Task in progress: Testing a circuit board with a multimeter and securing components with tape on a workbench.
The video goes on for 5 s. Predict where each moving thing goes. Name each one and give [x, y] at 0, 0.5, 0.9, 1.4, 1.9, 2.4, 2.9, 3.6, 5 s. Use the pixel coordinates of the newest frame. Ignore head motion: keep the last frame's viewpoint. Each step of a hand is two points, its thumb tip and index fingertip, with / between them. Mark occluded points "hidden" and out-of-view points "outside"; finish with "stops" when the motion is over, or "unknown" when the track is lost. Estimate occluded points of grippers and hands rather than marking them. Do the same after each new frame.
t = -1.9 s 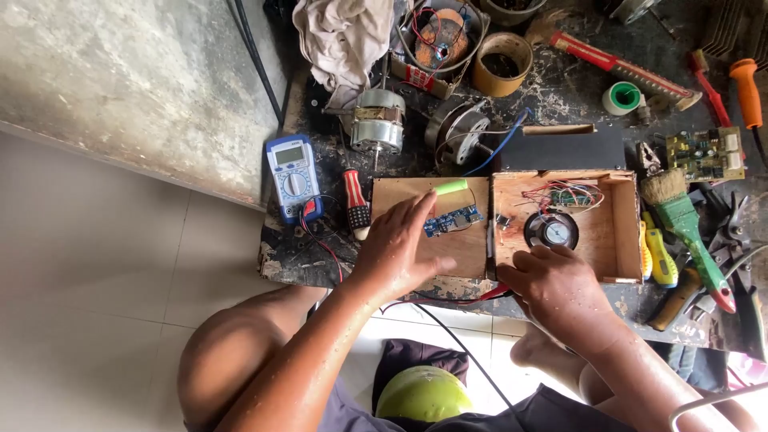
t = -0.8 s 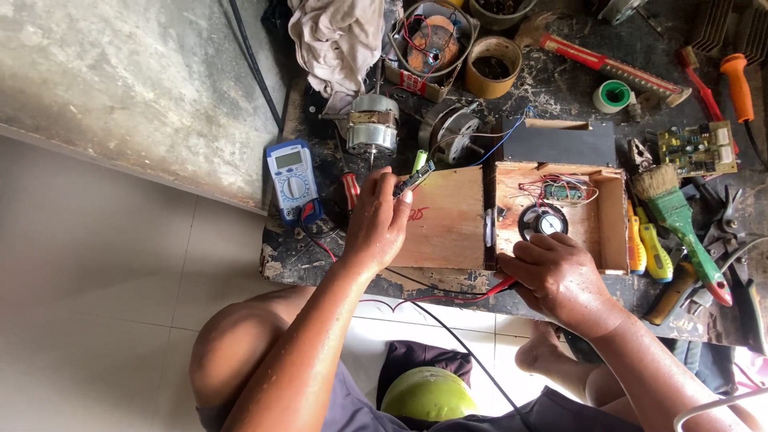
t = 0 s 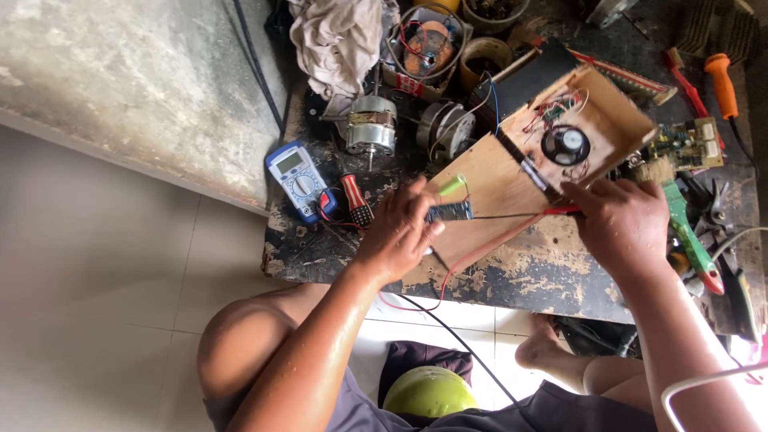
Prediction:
blue circuit board: [446, 212] [462, 207] [469, 233] [472, 230] [469, 227] [466, 225] [461, 239] [478, 215] [520, 190]
wooden speaker box: [576, 134] [579, 129] [579, 129] [579, 129] [579, 129] [579, 129] [579, 129] [579, 129] [591, 117]
plywood panel: [482, 202] [489, 194] [489, 194] [489, 194] [489, 194] [489, 194] [489, 194] [489, 194] [512, 215]
red multimeter probe: [562, 210] [508, 288] [488, 285] [517, 231] [469, 202] [428, 208] [432, 208] [442, 182] [454, 186]
black multimeter probe: hidden hidden hidden [522, 244] [505, 243] [512, 245] [490, 271] [510, 245] [593, 188]
green cylindrical battery: [450, 186] [472, 181] [492, 197] [491, 192] [482, 189] [491, 192] [487, 203] [499, 189] [543, 148]
left hand: [440, 222]/[431, 207] [456, 216]/[448, 197] [470, 237]/[462, 212] [478, 237]/[487, 214] [453, 216]/[462, 205] [442, 219]/[440, 214] [443, 219]/[442, 216] [464, 190]/[464, 189] [471, 201]/[469, 195]
right hand: [583, 202]/[562, 183] [514, 270]/[521, 278] [494, 294]/[487, 265] [486, 232]/[490, 220] [467, 225]/[478, 198] [503, 229]/[497, 219] [479, 253]/[473, 241] [490, 231]/[493, 207] [596, 187]/[591, 165]

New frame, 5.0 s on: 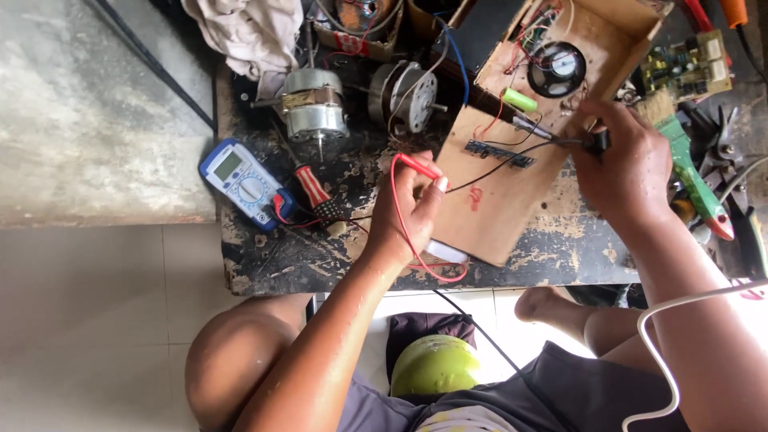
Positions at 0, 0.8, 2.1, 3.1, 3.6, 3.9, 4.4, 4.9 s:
blue circuit board: [499, 154] [486, 158] [478, 160] [489, 166] [502, 165] [504, 166] [513, 162] [512, 160]
wooden speaker box: [574, 58] [564, 76] stops
red multimeter probe: [420, 167] [431, 159] [442, 137] [461, 146] [466, 147] [467, 150] [472, 152] [474, 154]
black multimeter probe: [582, 142] [529, 199] [514, 206] [521, 212] [558, 236] [531, 234] [512, 204] [513, 205]
left hand: [442, 182]/[439, 174] [451, 171]/[447, 167] [461, 148]/[465, 138] [477, 148]/[480, 144] [479, 149]/[481, 144] [483, 153]/[484, 148] [490, 159]/[489, 155] [490, 158]/[490, 153]
right hand: [585, 140]/[578, 114] [503, 189]/[512, 166] [497, 184]/[495, 150] [503, 194]/[506, 153] [537, 222]/[526, 181] [504, 218]/[500, 200] [498, 198]/[499, 191] [496, 196]/[501, 189]

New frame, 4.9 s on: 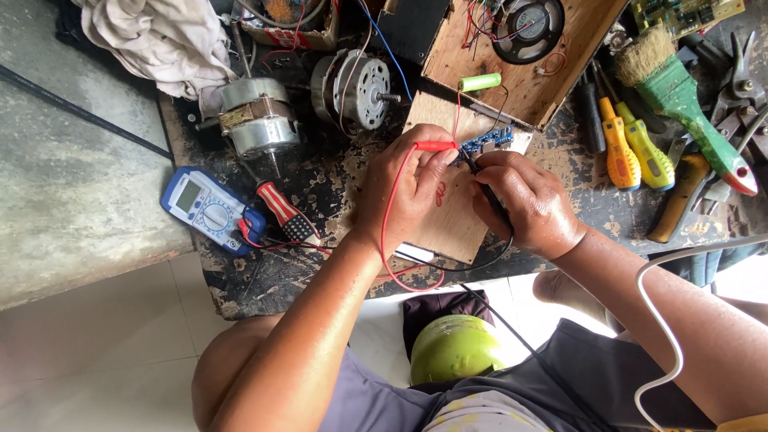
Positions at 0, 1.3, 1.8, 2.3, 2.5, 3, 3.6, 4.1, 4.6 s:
red multimeter probe: [436, 146] [432, 142] [426, 137] [471, 176] [476, 183] [463, 201] [470, 201] [470, 198] [433, 245]
black multimeter probe: [490, 196] [491, 192] [503, 203] [501, 200] [507, 207] [501, 220] [506, 219] [509, 218] [483, 263]
left hand: [454, 148]/[453, 143] [451, 147]/[449, 142] [441, 143]/[438, 143] [423, 192]/[427, 167] [242, 192]/[247, 196] [232, 211]/[217, 212] [212, 226]/[233, 221] [184, 226]/[211, 208] [425, 253]/[434, 237]
right hand: [469, 188]/[474, 180] [469, 180]/[472, 178] [483, 188]/[483, 172] [471, 176]/[468, 172] [476, 182]/[476, 180] [464, 202]/[463, 192] [477, 199]/[470, 192] [477, 196]/[470, 189] [441, 251]/[448, 241]

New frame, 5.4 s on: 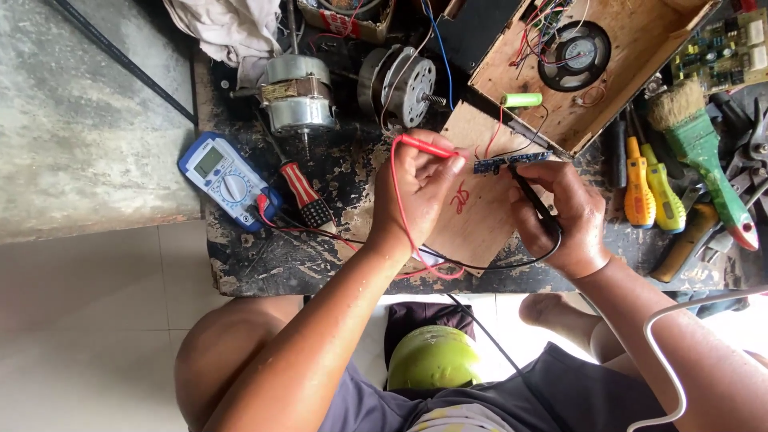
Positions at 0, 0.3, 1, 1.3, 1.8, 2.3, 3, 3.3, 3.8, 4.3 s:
blue circuit board: [510, 162] [511, 161] [516, 155] [519, 153] [515, 152] [520, 151] stops
red multimeter probe: [428, 146] [441, 155] [437, 150] [453, 158] [451, 152] [457, 154] [459, 156] [461, 157] [460, 158] [463, 166]
black multimeter probe: [533, 197] [535, 198] [545, 192] [545, 192] [539, 189] [534, 195] [536, 193] [537, 194] [542, 184] [548, 175]
left hand: [457, 155]/[449, 148] [479, 160]/[467, 156] [470, 156]/[456, 151] [482, 162]/[470, 155] [475, 153]/[464, 150] [480, 155]/[468, 153] [482, 154]/[469, 156] [483, 153]/[472, 157] [482, 156]/[472, 156] [487, 164]/[475, 164]
right hand: [512, 191]/[517, 168] [514, 187]/[518, 174] [522, 184]/[524, 169] [520, 183]/[523, 168] [513, 182]/[514, 168] [512, 181]/[516, 171] [510, 180]/[506, 173] [510, 179]/[506, 171] [513, 175]/[514, 163] [512, 168]/[516, 154]

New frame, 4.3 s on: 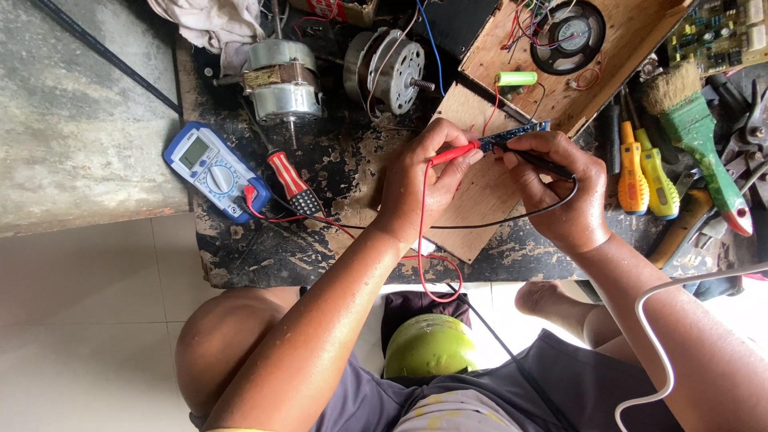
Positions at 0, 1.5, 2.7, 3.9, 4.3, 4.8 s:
blue circuit board: [514, 134] [499, 137] [495, 136] [517, 133] stops
red multimeter probe: [454, 154] [468, 176] [469, 172] [457, 150] stops
black multimeter probe: [540, 162] [545, 148] [546, 143] [551, 176] [549, 173] [568, 171]
right hand: [503, 155]/[507, 141] [501, 145]/[503, 133] [507, 140]/[508, 131] [519, 164]/[530, 157] [518, 162]/[527, 158] [543, 151]/[549, 156]

